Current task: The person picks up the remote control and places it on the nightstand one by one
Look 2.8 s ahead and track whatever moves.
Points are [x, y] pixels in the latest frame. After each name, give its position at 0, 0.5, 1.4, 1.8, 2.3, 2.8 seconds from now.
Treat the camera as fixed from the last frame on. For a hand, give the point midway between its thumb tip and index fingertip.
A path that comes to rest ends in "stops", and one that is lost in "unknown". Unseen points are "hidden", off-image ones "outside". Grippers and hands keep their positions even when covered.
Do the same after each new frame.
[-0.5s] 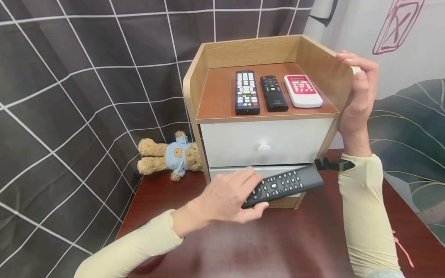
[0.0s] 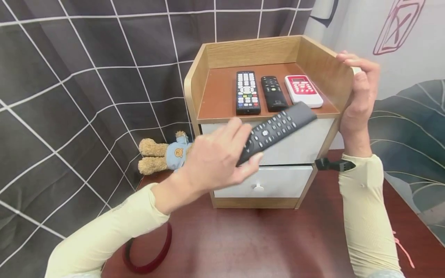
long black remote control: [271, 132] [229, 87] [218, 87] [218, 88] [218, 90] [217, 93]
left hand: [257, 144] [225, 102] [224, 100] [226, 94] [243, 80] [258, 144]

